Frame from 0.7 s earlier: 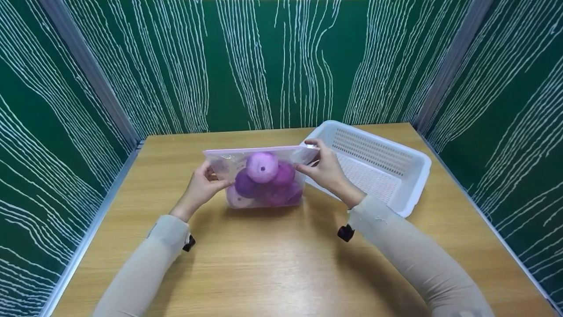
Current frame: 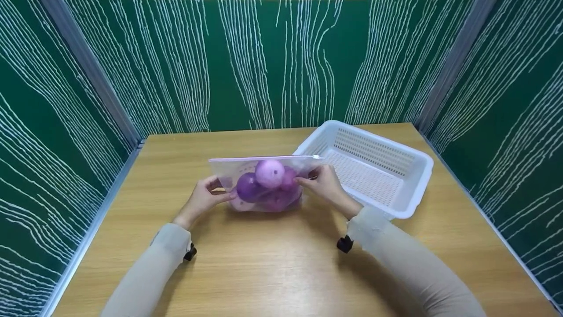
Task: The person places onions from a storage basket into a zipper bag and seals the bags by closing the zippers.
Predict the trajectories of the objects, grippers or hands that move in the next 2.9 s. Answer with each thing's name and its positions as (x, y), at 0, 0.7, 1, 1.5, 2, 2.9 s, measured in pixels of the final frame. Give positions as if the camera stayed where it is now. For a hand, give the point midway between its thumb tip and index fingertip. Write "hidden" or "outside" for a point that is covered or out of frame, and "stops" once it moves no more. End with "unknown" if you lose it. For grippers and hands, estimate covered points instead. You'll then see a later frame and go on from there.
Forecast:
clear zipper bag of purple onions: (266, 184) (253, 180) (246, 182) (245, 184) (246, 193) (245, 194)
left hand: (246, 185) (233, 182) (227, 181) (225, 177) (228, 185) (231, 186)
right hand: (307, 175) (295, 171) (287, 173) (283, 174) (284, 176) (281, 180)

